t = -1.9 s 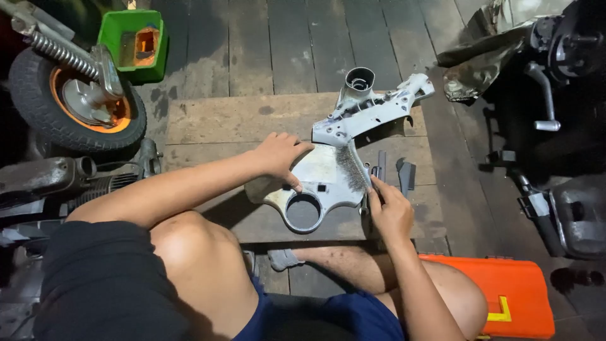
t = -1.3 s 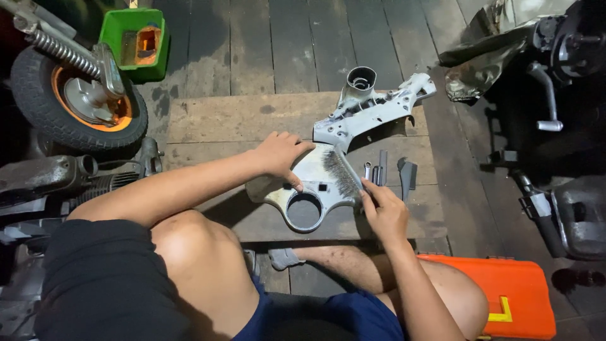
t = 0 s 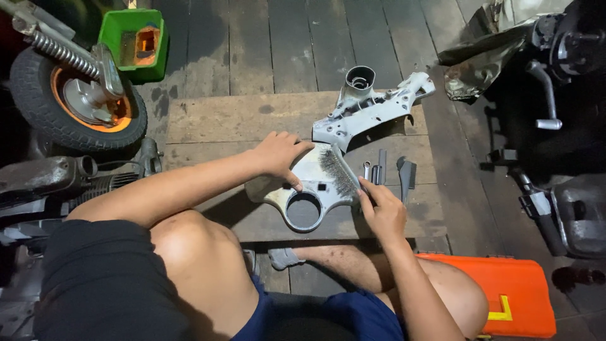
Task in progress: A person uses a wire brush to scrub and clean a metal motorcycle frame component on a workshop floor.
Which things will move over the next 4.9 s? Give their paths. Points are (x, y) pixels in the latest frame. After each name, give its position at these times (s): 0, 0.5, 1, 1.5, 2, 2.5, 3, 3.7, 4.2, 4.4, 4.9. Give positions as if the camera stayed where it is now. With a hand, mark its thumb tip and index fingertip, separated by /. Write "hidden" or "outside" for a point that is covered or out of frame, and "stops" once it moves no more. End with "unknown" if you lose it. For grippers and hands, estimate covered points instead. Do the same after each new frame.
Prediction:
right hand: (361, 193)/(361, 180) (362, 192)/(362, 179) (365, 191)/(367, 180) (367, 190)/(370, 180) (367, 190)/(370, 180) (366, 191)/(367, 181) (362, 192)/(363, 182) (368, 190)/(371, 180) stops

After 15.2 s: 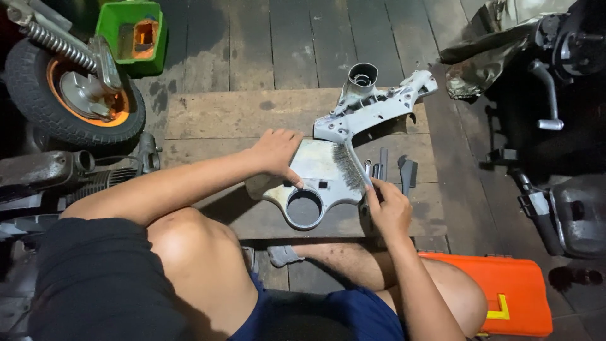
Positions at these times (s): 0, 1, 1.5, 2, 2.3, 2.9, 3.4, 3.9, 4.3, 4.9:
wire brush: (361, 173) (346, 163) (342, 166) (344, 162) (347, 165) (339, 163) (343, 160) (336, 165) (335, 165) (339, 160)
left hand: (306, 186)/(303, 136) (297, 189)/(301, 140) (293, 191)/(286, 151) (291, 191)/(284, 151) (289, 191)/(284, 150) (279, 194)/(273, 159) (280, 196)/(274, 161) (281, 196)/(274, 160) (281, 195)/(274, 156) (282, 194)/(275, 154)
right hand: (368, 187)/(371, 181) (359, 173)/(354, 159) (357, 174)/(351, 164) (358, 170)/(353, 159) (360, 175)/(354, 158) (360, 180)/(346, 168) (362, 178)/(349, 165) (357, 180)/(344, 169) (355, 181)/(342, 171) (358, 179)/(346, 166)

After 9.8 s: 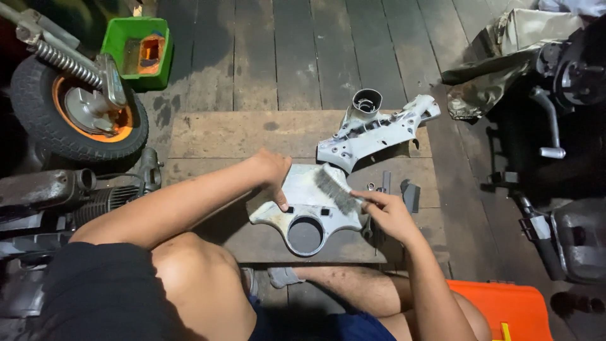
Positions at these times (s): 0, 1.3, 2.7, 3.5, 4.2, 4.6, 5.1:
wire brush: (347, 191) (375, 160) (349, 174) (350, 197) (336, 200) (339, 193) (344, 189)
left hand: (287, 211)/(282, 169) (297, 214)/(297, 167) (296, 209)/(304, 168) (284, 197)/(285, 164) (286, 197)/(285, 163) (285, 197)/(284, 163) (281, 195)/(281, 161)
right hand: (367, 206)/(356, 196) (388, 180)/(379, 166) (346, 207)/(357, 179) (363, 223)/(356, 199) (347, 226)/(348, 200) (352, 216)/(350, 197) (356, 216)/(353, 195)

